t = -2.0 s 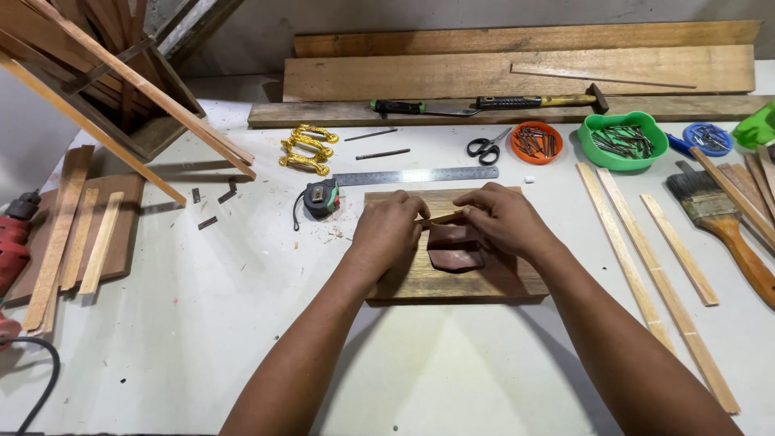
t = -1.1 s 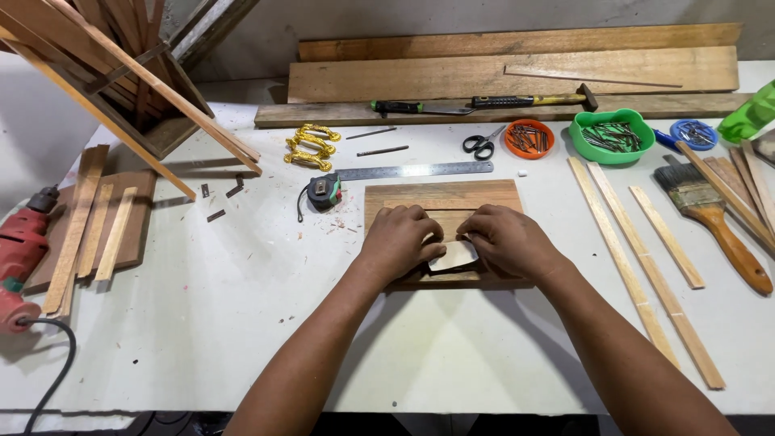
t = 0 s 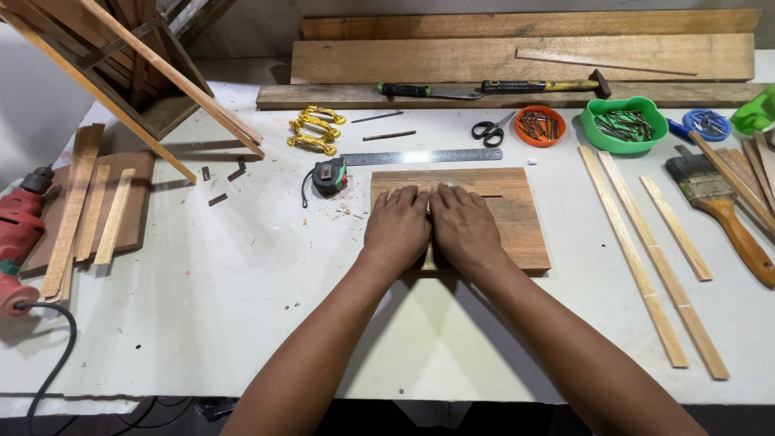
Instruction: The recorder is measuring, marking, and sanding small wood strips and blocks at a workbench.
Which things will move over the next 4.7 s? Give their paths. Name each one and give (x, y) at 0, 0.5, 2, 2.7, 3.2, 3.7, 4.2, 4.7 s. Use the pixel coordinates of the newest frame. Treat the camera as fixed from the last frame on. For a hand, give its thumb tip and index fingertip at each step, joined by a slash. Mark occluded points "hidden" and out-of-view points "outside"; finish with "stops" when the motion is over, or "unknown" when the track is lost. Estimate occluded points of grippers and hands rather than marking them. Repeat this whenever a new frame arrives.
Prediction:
folded piece of sandpaper: (430, 207) (465, 197) (473, 205) (456, 200) (440, 195) (424, 191) (449, 181) (404, 179)
short thin wood strip: (475, 194) (443, 191) (447, 192) (431, 189) (469, 193) (446, 191) (425, 189) (442, 187)
left hand: (423, 213)/(422, 190) (423, 219)/(422, 189) (404, 212)/(414, 177) (390, 209)/(401, 168) (413, 206)/(415, 170) (421, 219)/(422, 186) (469, 217)/(454, 180) (460, 219)/(413, 179)
right hand: (441, 215)/(436, 190) (471, 205)/(479, 183) (482, 212)/(484, 190) (466, 209)/(464, 186) (424, 220)/(420, 184) (468, 193)/(455, 172) (473, 203)/(467, 182) (479, 196)/(476, 183)

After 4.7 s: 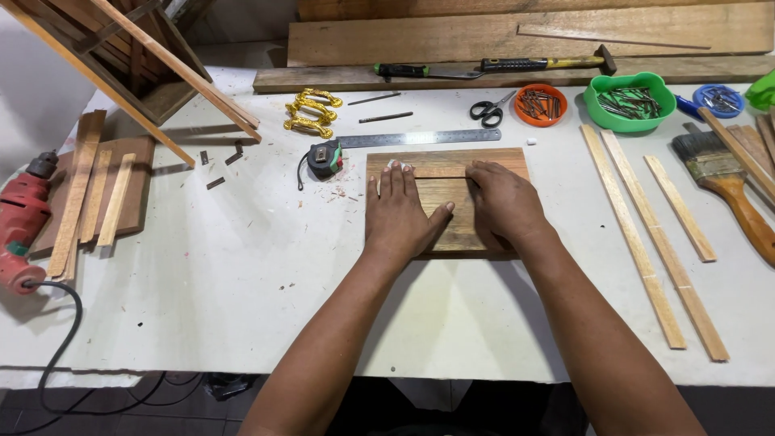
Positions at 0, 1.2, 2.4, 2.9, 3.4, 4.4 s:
folded piece of sandpaper: (397, 166) (443, 165) (396, 167) (436, 166) (441, 168) (440, 198)
short thin wood strip: (436, 173) (426, 174) (437, 174) (443, 172) (433, 173) (424, 190)
left hand: (453, 205)/(407, 166) (469, 194)/(453, 162) (431, 205)/(404, 167) (463, 198)/(448, 166) (466, 204)/(449, 169) (431, 219)/(428, 194)
right hand: (474, 182)/(471, 169) (481, 192)/(473, 143) (485, 192)/(477, 148) (485, 184)/(477, 146) (482, 188)/(475, 145) (461, 200)/(449, 192)

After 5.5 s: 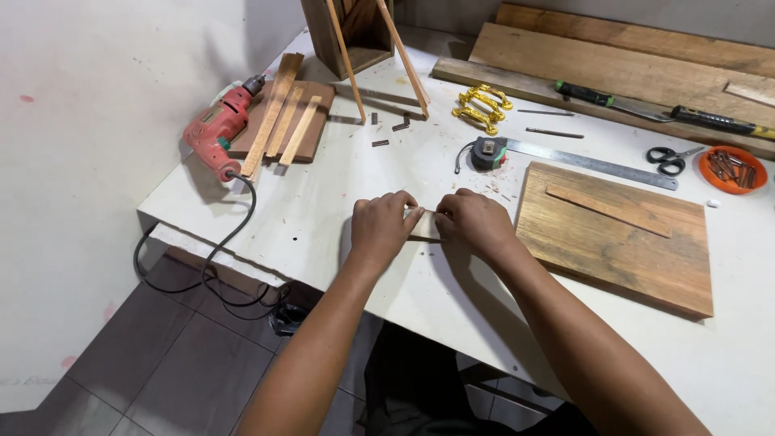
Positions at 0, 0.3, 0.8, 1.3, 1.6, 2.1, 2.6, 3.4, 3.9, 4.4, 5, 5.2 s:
short thin wood strip: (608, 210) (608, 210) (618, 215) (717, 232) outside outside outside stops
long pale wood strip: outside outside outside outside outside outside outside outside outside (642, 205) (628, 201) (639, 202)
left hand: (423, 208)/(411, 209) (449, 206)/(442, 193) (588, 214)/(586, 198) (678, 214)/(674, 211) outside outside outside outside (690, 244)/(709, 228) (594, 209)/(600, 196) (615, 211)/(614, 195) (624, 214)/(629, 197)
right hand: (439, 217)/(444, 214) (461, 217)/(466, 208) (627, 220)/(632, 214) (729, 248)/(729, 249) outside outside outside outside (746, 255)/(744, 248) (634, 215)/(631, 208) (652, 225)/(660, 212) (658, 241)/(674, 220)

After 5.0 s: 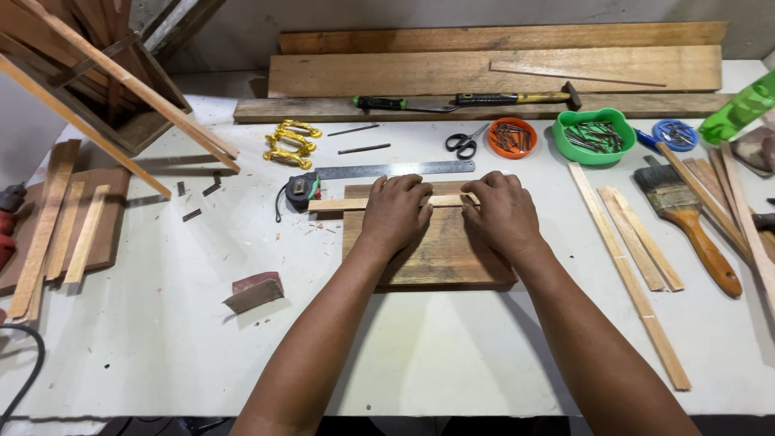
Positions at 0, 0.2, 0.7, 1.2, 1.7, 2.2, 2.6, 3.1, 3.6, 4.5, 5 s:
long pale wood strip: (418, 201) (427, 199) (433, 198) (422, 199) (404, 196) (404, 196) (406, 195) (409, 197) (406, 193) stops
long pale wood strip: (627, 274) (627, 274) (627, 274) (627, 274) (627, 274) (627, 274) (627, 274) (627, 274) (627, 274) (651, 276) (566, 228)
left hand: (430, 204)/(427, 187) (440, 203)/(442, 184) (453, 198)/(454, 185) (441, 198)/(441, 191) (420, 194)/(423, 191) (421, 194)/(425, 187) (422, 195)/(428, 188) (426, 194)/(433, 189) (475, 196)/(481, 180) (624, 259)/(630, 247) (530, 221)/(531, 210)
right hand: (463, 206)/(467, 191) (469, 220)/(476, 197) (475, 226)/(480, 208) (515, 197)/(520, 185) (507, 193)/(504, 178) (509, 191)/(505, 177) (515, 185)/(513, 174) (519, 192)/(513, 176) (539, 201)/(538, 185) (641, 295)/(654, 271) (587, 245)/(594, 230)

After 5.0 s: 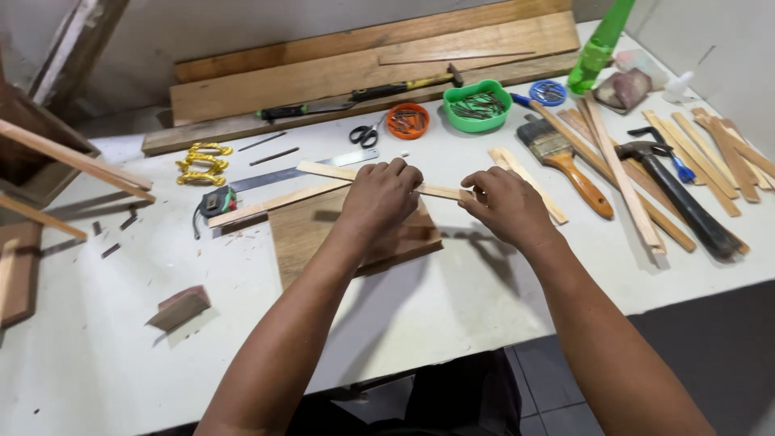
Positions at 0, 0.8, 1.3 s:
long pale wood strip: (434, 190) (312, 249) (314, 265)
left hand: (414, 193)/(413, 183) (376, 246)/(365, 225) (382, 250)/(376, 238)
right hand: (462, 202)/(468, 189) (421, 217)/(421, 207) (426, 226)/(426, 221)

